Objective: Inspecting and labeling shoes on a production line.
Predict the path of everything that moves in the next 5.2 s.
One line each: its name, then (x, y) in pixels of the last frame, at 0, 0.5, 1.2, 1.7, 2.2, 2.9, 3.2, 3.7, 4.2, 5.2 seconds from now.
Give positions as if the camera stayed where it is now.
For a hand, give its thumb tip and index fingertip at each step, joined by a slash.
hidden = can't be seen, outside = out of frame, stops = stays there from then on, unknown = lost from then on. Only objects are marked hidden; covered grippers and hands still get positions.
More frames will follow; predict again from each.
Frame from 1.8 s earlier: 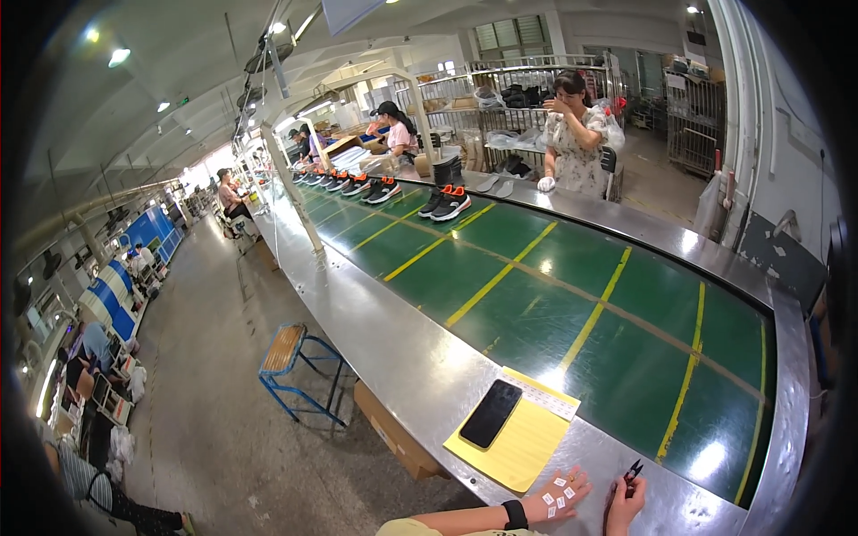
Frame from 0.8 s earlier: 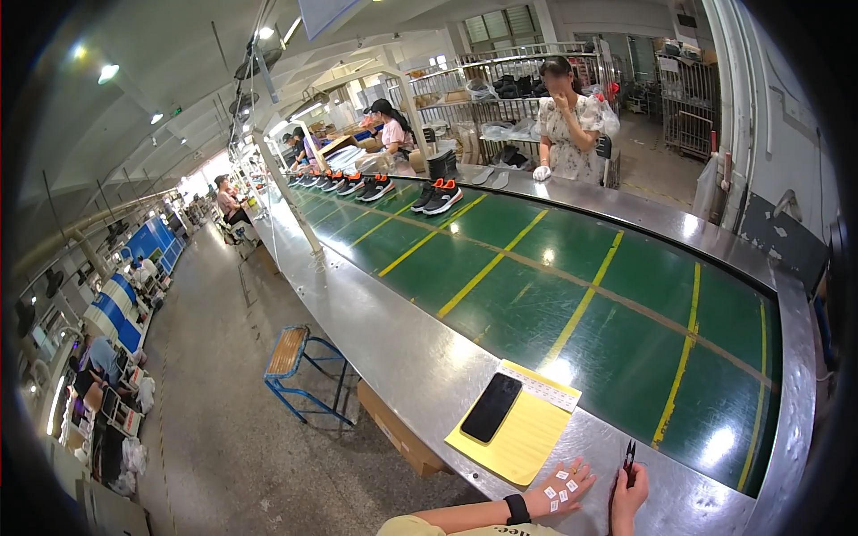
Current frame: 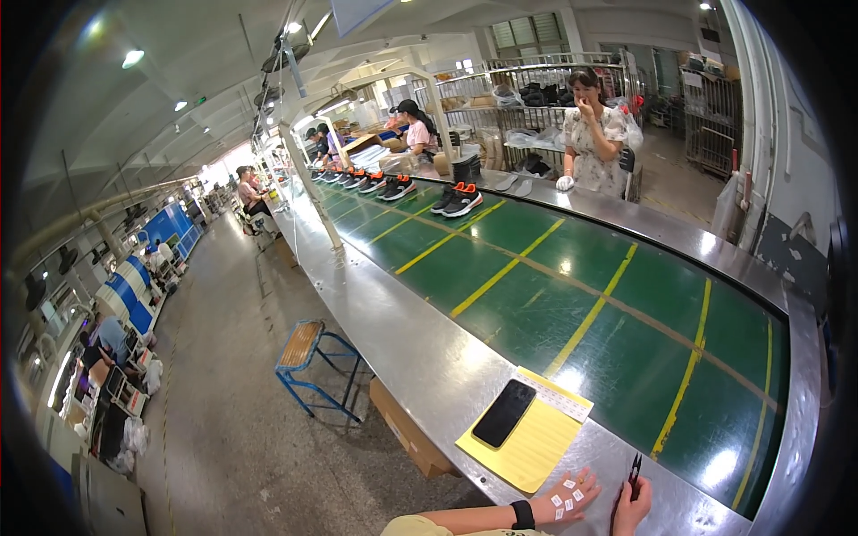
black thread snips: (634, 472) (634, 472) (633, 471) (634, 472) (636, 473) (625, 475) (617, 472) (615, 472) (614, 473) (629, 473)
right hand: (627, 486)/(634, 482) (627, 487)/(634, 483) (625, 487)/(632, 484) (626, 487)/(634, 483) (629, 487)/(636, 482) (621, 485)/(626, 483) (614, 482)/(620, 478) (612, 474)/(617, 473) (611, 480)/(616, 477) (626, 487)/(632, 483)

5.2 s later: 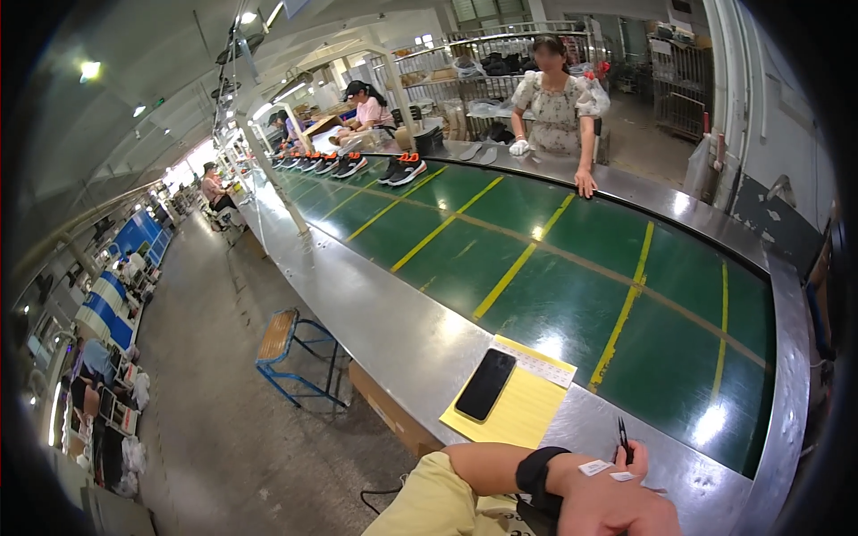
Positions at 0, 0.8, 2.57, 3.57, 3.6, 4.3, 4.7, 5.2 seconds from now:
black thread snips: (623, 437) (610, 441) (606, 436) (595, 432) (594, 433) hidden hidden hidden
left hand: outside outside (582, 468)/(578, 458) (565, 455)/(563, 446) (564, 455)/(562, 446) (573, 452)/(573, 445) (571, 447)/(572, 440) (562, 440)/(565, 433)
right hand: (622, 451)/(628, 447) (609, 449)/(613, 445) (605, 441)/(610, 436) (599, 443)/(601, 440) (599, 443)/(601, 440) (592, 433)/(600, 435) (590, 435)/(596, 439) (585, 439)/(597, 440)

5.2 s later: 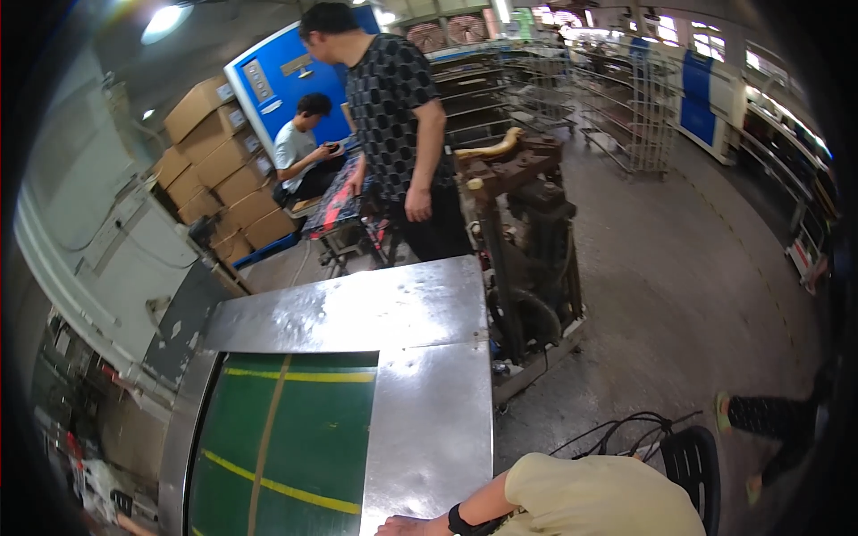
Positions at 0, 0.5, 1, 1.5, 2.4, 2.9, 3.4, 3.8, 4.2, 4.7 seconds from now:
black thread snips: hidden hidden hidden hidden hidden outside outside outside (407, 532) (395, 529)
left hand: outside outside outside outside outside outside outside outside outside (416, 523)/(416, 526)
right hand: outside outside outside outside outside outside outside (407, 532)/(401, 532) (414, 533)/(405, 532) (401, 524)/(395, 522)

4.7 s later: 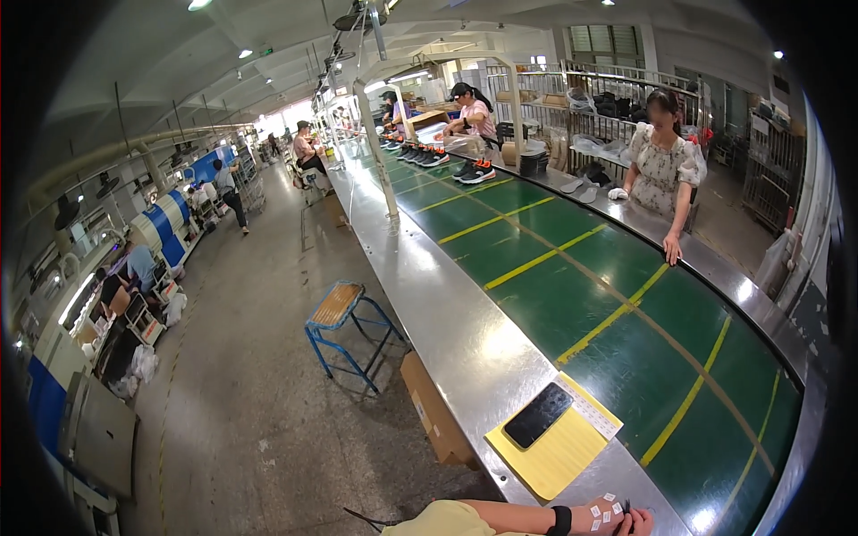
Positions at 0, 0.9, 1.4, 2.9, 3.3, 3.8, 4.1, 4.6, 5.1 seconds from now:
black thread snips: (627, 509) (626, 519) (626, 520) (625, 522) (625, 521) (626, 523) (624, 526) (604, 501) hidden
left hand: (612, 525)/(609, 521) (613, 526)/(608, 522) (609, 524)/(609, 521) (612, 525)/(609, 523) (612, 525)/(610, 524) (613, 528)/(610, 526) (609, 530)/(607, 528) (588, 508)/(588, 501) (593, 509)/(594, 502)
right hand: (627, 518)/(631, 513) (627, 517)/(630, 514) (624, 518)/(627, 513) (623, 520)/(626, 516) (623, 521)/(626, 517) (625, 522)/(628, 518) (621, 522)/(623, 521) (605, 505)/(607, 505) (612, 504)/(608, 506)

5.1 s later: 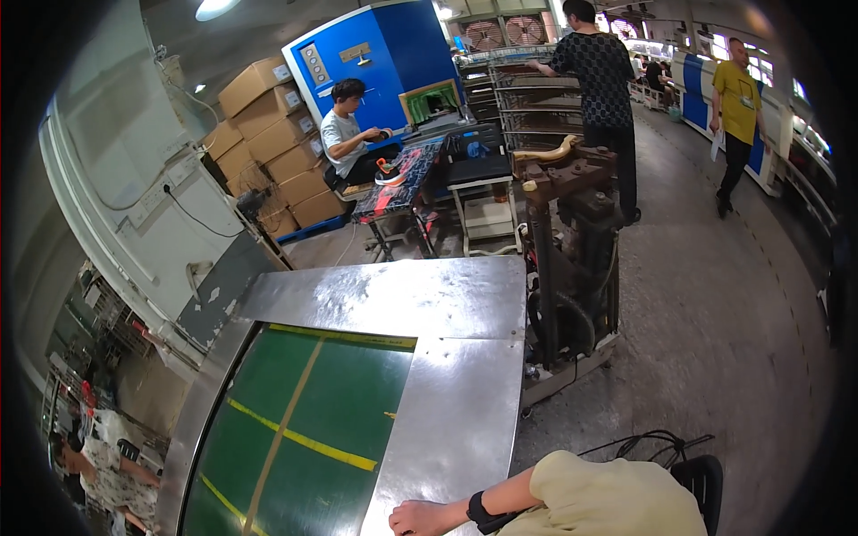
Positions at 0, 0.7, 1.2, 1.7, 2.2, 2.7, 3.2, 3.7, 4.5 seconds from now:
black thread snips: hidden hidden hidden hidden hidden hidden hidden outside (411, 517)
left hand: (425, 529)/(419, 528) outside outside outside outside outside outside outside (423, 533)/(422, 532)
right hand: outside outside outside/(409, 534) outside/(411, 532) outside/(410, 535) outside outside outside (420, 517)/(410, 515)

